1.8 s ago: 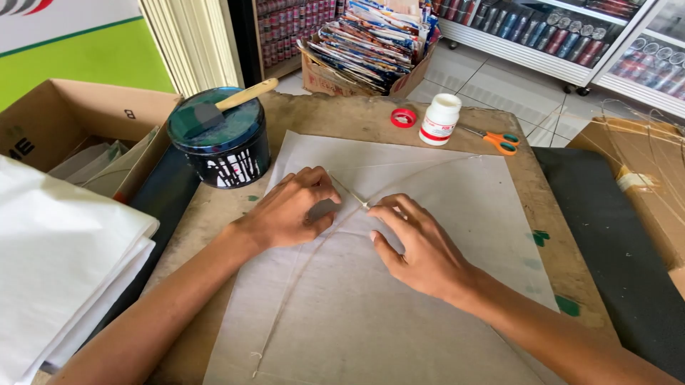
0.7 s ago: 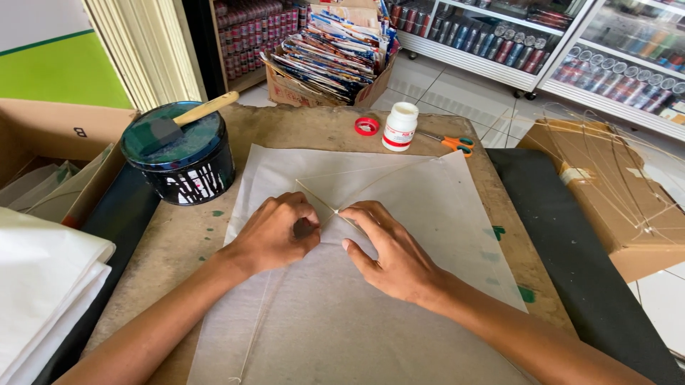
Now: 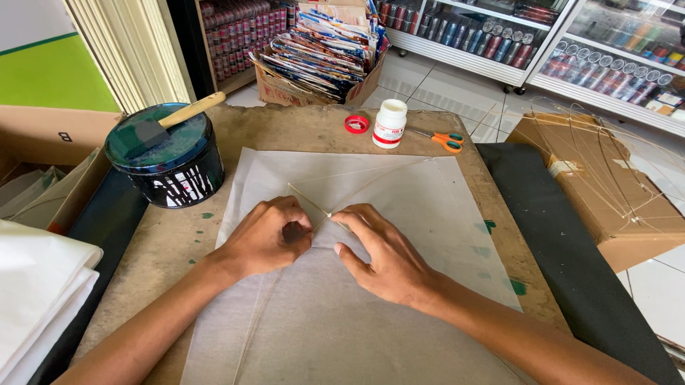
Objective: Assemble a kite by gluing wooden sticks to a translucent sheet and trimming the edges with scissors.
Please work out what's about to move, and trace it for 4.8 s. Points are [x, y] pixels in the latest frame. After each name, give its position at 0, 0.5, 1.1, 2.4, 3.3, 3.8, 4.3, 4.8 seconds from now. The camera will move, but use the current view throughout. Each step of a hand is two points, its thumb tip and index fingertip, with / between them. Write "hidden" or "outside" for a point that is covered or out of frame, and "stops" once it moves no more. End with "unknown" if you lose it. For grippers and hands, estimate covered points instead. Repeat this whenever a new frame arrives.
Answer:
bamboo kite frame with string outline: [368, 250] [376, 241] [364, 238] [358, 230] [373, 223] [367, 224] [361, 221] [356, 223]
translucent white sheet: [353, 274] [359, 260] [358, 261] [375, 243] stops
left hand: [313, 237]/[309, 235] [317, 217]/[318, 214] [309, 221]/[318, 216] [286, 257]/[314, 235] [264, 277]/[269, 256] [266, 286]/[267, 263] [259, 293]/[269, 263] [261, 295]/[270, 259]
right hand: [342, 244]/[329, 219] [353, 241]/[338, 215] [334, 240]/[326, 197] [325, 245]/[313, 210] [298, 286]/[278, 272] [283, 314]/[249, 311] [288, 324]/[259, 313] [283, 344]/[252, 325]

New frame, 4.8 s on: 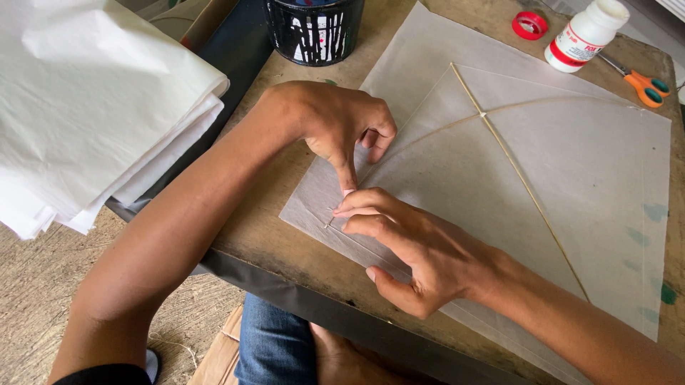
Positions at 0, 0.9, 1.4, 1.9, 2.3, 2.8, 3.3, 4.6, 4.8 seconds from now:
bamboo kite frame with string outline: [513, 160] [514, 164] [517, 165] [521, 167] [525, 166] [532, 170] [540, 177] stops
translucent white sheet: [505, 188] [505, 188] [505, 188] [505, 188] [505, 188] [505, 188] [505, 188] [533, 195] [527, 196]
left hand: [348, 201]/[366, 165] [346, 202]/[367, 167] [347, 204]/[367, 168] [348, 205]/[367, 168] [347, 208]/[366, 171] [365, 211]/[369, 170] [432, 145]/[425, 144] [479, 129]/[492, 130] [480, 135]/[495, 128]
right hand: [370, 268]/[344, 235] [355, 301]/[333, 251] [352, 305]/[325, 255] [347, 311]/[322, 252] [368, 287]/[345, 218] [435, 202]/[433, 165] [544, 179]/[539, 154] [554, 200]/[548, 167] [548, 205]/[544, 172]

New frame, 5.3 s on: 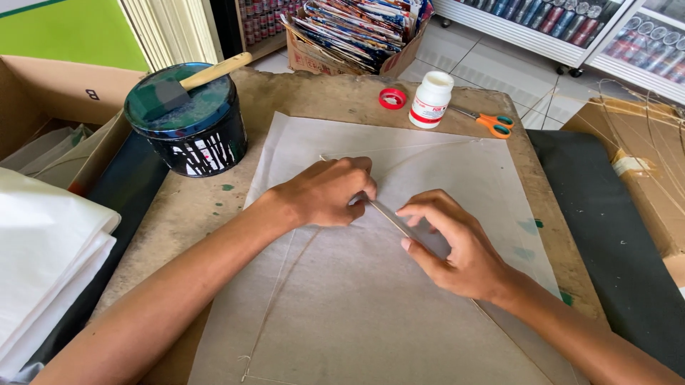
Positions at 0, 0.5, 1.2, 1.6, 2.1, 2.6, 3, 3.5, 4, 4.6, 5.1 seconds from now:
left hand: [356, 203]/[374, 201] [360, 199]/[368, 202] [358, 200]/[367, 187] [355, 204]/[360, 190] [353, 203]/[357, 195] [354, 204]/[356, 196] [355, 205]/[357, 196] [362, 196]/[365, 191] [363, 195]/[364, 191] [365, 194]/[366, 187] [360, 199]/[364, 193]
right hand: [406, 241]/[397, 216] [403, 212]/[387, 201] [386, 199]/[373, 194] [382, 197]/[371, 196] [382, 195]/[370, 200] [384, 194]/[371, 198] [395, 188]/[388, 192] [413, 194]/[413, 202] [427, 199]/[428, 206] [409, 211]/[392, 199] [386, 203]/[372, 198]

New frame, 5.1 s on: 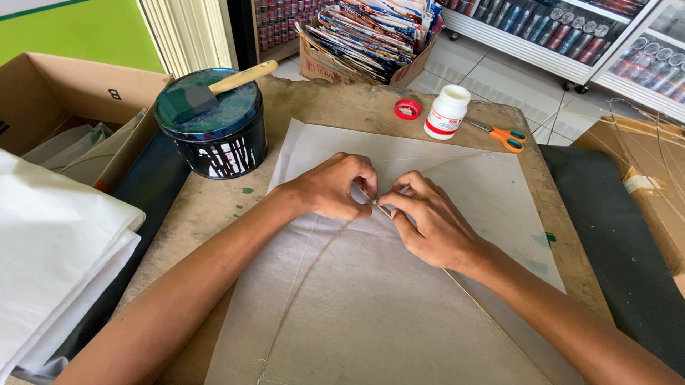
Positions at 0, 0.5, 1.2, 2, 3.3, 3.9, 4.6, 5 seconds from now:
left hand: [371, 208]/[374, 202] [363, 209]/[373, 203] [359, 210]/[368, 200] [362, 208]/[378, 206] [361, 205]/[379, 203] [359, 202]/[377, 196] [371, 213]/[386, 175] [370, 213]/[376, 139]
right hand: [395, 213]/[381, 207] [397, 217]/[380, 213] [397, 224]/[379, 212] [406, 255]/[377, 212] [413, 253]/[386, 204] [432, 270]/[404, 224] [424, 267]/[409, 231] [426, 269]/[410, 233]

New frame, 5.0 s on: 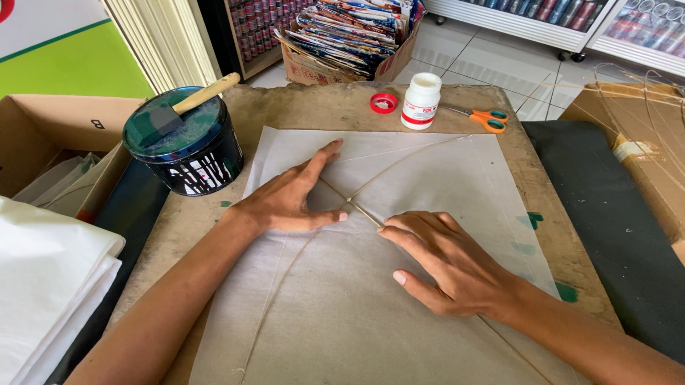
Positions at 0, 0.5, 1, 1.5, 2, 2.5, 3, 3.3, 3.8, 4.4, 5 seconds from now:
left hand: [342, 219]/[342, 143] [332, 206]/[331, 136] [324, 207]/[332, 150] [325, 209]/[334, 158] [325, 208]/[331, 156] [327, 211]/[341, 162] [344, 162]/[330, 135] [373, 157]/[341, 130] [378, 168]/[344, 131] [384, 169]/[347, 128] [391, 169]/[354, 133]
right hand: [400, 273]/[381, 236] [409, 263]/[390, 224] [409, 266]/[388, 228] [404, 270]/[385, 234] [409, 262]/[389, 225] [409, 261]/[391, 225] [405, 259]/[384, 225] [400, 265]/[382, 232] [390, 271]/[372, 233] stops

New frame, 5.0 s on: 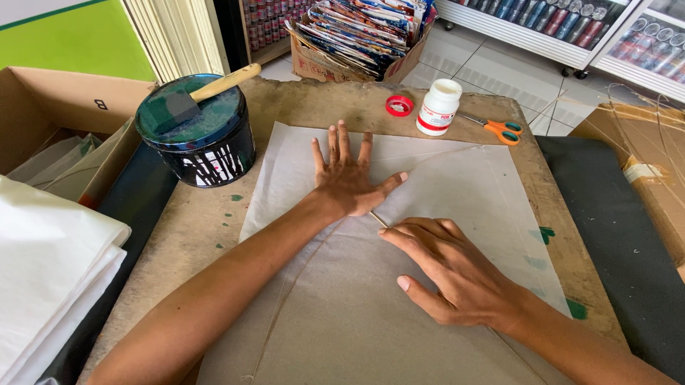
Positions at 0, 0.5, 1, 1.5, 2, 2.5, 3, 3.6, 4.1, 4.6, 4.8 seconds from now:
left hand: [407, 173]/[369, 132] [408, 161]/[366, 127] [406, 160]/[365, 129] [406, 142]/[362, 112] [386, 138]/[362, 122] [390, 141]/[358, 129] [383, 132]/[357, 121] [376, 129]/[349, 127] [377, 129]/[348, 122] [376, 128]/[349, 124] [375, 126]/[350, 129]
right hand: [404, 279]/[382, 239] [407, 283]/[384, 237] [412, 284]/[388, 239] [414, 284]/[390, 236] [421, 280]/[397, 236] [425, 276]/[402, 235] [428, 281]/[406, 237] stops

